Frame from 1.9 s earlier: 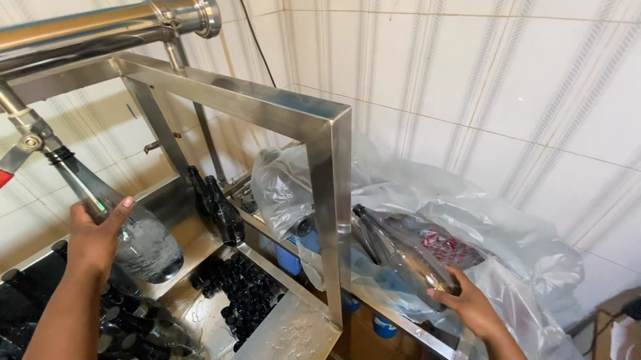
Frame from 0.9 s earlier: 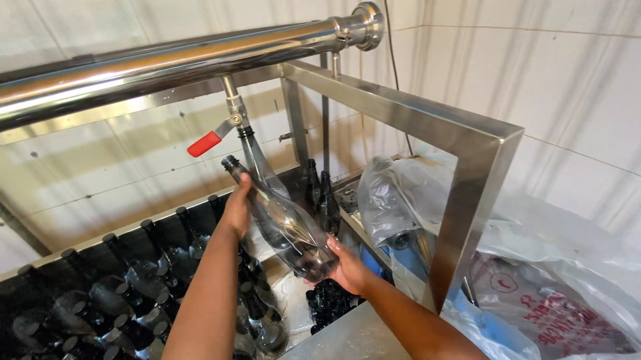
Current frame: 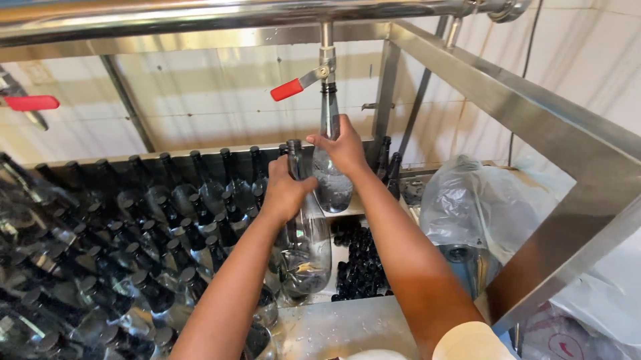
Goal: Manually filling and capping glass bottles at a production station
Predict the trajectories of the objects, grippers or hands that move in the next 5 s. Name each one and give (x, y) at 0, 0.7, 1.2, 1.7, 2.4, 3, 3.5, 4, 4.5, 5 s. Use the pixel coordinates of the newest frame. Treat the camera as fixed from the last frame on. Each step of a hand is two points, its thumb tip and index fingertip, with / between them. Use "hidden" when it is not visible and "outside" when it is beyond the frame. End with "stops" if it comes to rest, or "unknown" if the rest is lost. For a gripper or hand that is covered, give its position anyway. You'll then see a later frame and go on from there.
smoky grey bottle: (333, 175) (329, 176) (328, 175) (327, 171) (328, 178) (331, 174) (355, 180) (350, 172) (364, 193) (396, 200)
smoky grey bottle: (303, 238) (320, 306) (329, 322) (359, 316) (364, 326) (307, 251) (285, 172) (281, 172) (297, 170) (330, 174)
left hand: (317, 185)/(305, 168) (340, 321)/(315, 284) (333, 329)/(306, 297) (342, 334)/(349, 328) (334, 321)/(363, 312) (323, 271)/(288, 233) (304, 179)/(268, 157) (298, 179)/(266, 159) (315, 175)/(285, 155) (334, 187)/(318, 163)
right hand: (304, 139)/(327, 129) (310, 138)/(327, 127) (310, 138)/(327, 127) (307, 137)/(327, 122) (309, 141)/(327, 125) (310, 143)/(326, 136) (337, 161)/(356, 138) (330, 154)/(347, 129) (352, 171)/(372, 154) (390, 194)/(409, 187)

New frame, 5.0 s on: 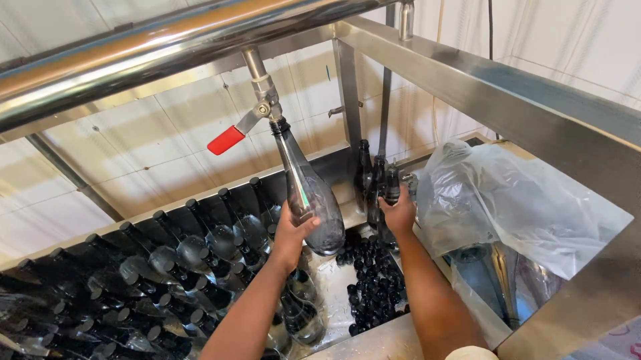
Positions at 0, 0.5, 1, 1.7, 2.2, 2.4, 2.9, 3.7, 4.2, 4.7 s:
smoky grey bottle: (391, 203) (391, 211) (410, 234) stops
smoky grey bottle: (312, 202) (309, 198) (304, 202) (293, 205) (304, 205) (305, 206) (305, 192) (307, 179) (319, 223) (307, 199)
smoky grey bottle: hidden hidden hidden hidden outside outside (346, 308) (333, 266) (313, 278) (329, 334)
left hand: (320, 218)/(296, 192) (313, 242)/(291, 202) (293, 210)/(297, 197) (270, 206)/(285, 203) (279, 208)/(294, 202) (280, 209)/(297, 215) (260, 214)/(292, 193) (317, 220)/(309, 201) (306, 238)/(284, 228) (337, 304)/(326, 290)
right hand: (383, 198)/(401, 185) (377, 204)/(400, 189) (392, 306)/(408, 278) (506, 295)/(483, 281) outside outside (289, 241)/(306, 214) (284, 168)/(301, 164) (277, 187)/(291, 177) (276, 163)/(286, 160)

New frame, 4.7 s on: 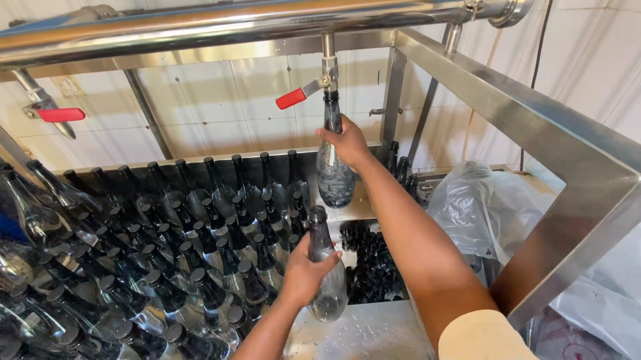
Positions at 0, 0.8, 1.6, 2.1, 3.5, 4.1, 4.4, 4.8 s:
smoky grey bottle: (335, 168) (335, 174) (333, 174) (333, 176) (337, 172) (357, 180) (370, 179) (361, 173)
smoky grey bottle: (325, 275) (325, 311) (322, 312) (328, 281) (297, 175) (294, 169) (309, 171) (293, 165)
left hand: (338, 252)/(331, 242) (344, 302)/(321, 279) (340, 295)/(314, 273) (336, 263)/(325, 255) (317, 151)/(301, 131) (317, 153)/(304, 133) (328, 149)/(314, 130) (318, 154)/(306, 133)
right hand: (317, 131)/(326, 131) (313, 139)/(328, 134) (314, 137)/(324, 131) (313, 139)/(323, 132) (320, 138)/(327, 132) (334, 153)/(342, 140) (350, 152)/(366, 131) (338, 149)/(347, 135)

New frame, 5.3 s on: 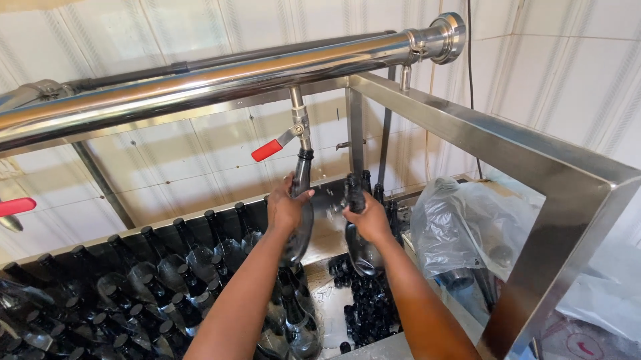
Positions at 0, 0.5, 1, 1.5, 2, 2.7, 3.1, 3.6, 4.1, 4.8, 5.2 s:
smoky grey bottle: (363, 235) (404, 262) (403, 262) (413, 240) stops
smoky grey bottle: (297, 218) (320, 210) (321, 210) (318, 213) (309, 215) (315, 210) (322, 209) (311, 173) (327, 199) (323, 214) (321, 216)
smoky grey bottle: hidden hidden hidden hidden (514, 331) outside outside (324, 244) (324, 247) (323, 292) (329, 286)
left hand: (314, 189)/(294, 172) (330, 177)/(312, 170) (328, 181)/(307, 169) (323, 181)/(306, 173) (313, 182)/(300, 178) (305, 170)/(304, 170) (292, 172)/(299, 166) (323, 205)/(304, 166) (324, 197)/(320, 187) (329, 233)/(297, 229) (317, 249)/(299, 243)
right hand: (345, 209)/(348, 204) (392, 241)/(399, 239) (392, 248)/(420, 236) outside/(477, 342) (528, 354)/(531, 357) outside (527, 333)/(566, 290) (301, 173)/(320, 163) (303, 151)/(302, 163) (297, 183)/(304, 175) (300, 184)/(303, 175)

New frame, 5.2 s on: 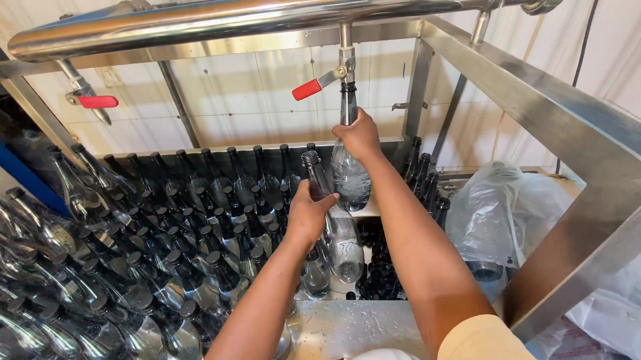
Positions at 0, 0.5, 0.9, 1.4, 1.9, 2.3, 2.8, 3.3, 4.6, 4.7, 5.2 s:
smoky grey bottle: (351, 168) (351, 167) (352, 167) (350, 168) (350, 168) (350, 167) (348, 166) (349, 166) (365, 176) (367, 190) (391, 265)
smoky grey bottle: (339, 230) (322, 237) (296, 203) (294, 201) (279, 197) (289, 200) (300, 180) (310, 173) (313, 166) (321, 168) (346, 176)
left hand: (334, 193)/(321, 186) (338, 186)/(315, 173) (262, 155)/(226, 164) (256, 157)/(242, 152) (245, 159)/(236, 167) (279, 155)/(265, 152) (327, 148)/(306, 135) (338, 142)/(319, 128) (336, 142)/(323, 128) (345, 143)/(332, 129) (359, 145)/(348, 133)
right hand: (336, 132)/(342, 125) (335, 131)/(342, 124) (337, 131)/(342, 125) (336, 132)/(343, 126) (338, 132)/(345, 126) (335, 132)/(347, 123) (329, 130)/(341, 121) (332, 130)/(340, 119) (345, 147)/(363, 128) (346, 163)/(359, 147) (377, 240)/(384, 234)

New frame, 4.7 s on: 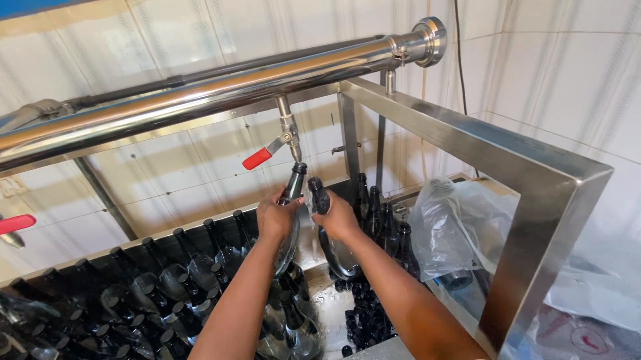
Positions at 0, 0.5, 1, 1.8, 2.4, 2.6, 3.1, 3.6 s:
smoky grey bottle: (338, 238) (381, 306) (421, 303) (423, 294) (423, 294) (423, 294) (423, 294) hidden
smoky grey bottle: (285, 228) (313, 229) (315, 211) (308, 219) (309, 220) (308, 220) (305, 217) (311, 213)
smoky grey bottle: hidden hidden hidden hidden hidden hidden (637, 288) (424, 344)
left hand: (304, 197)/(287, 187) (318, 196)/(303, 188) (314, 173)/(305, 166) (308, 176)/(301, 178) (302, 180)/(296, 183) (302, 179)/(295, 185) (301, 175)/(295, 178) (275, 172)/(288, 169)
right hand: (311, 217)/(317, 198) (361, 284)/(365, 275) (404, 277)/(413, 279) (421, 350)/(424, 326) (503, 301)/(507, 309) (501, 292)/(510, 299) (632, 236)/outside (395, 248)/(422, 257)

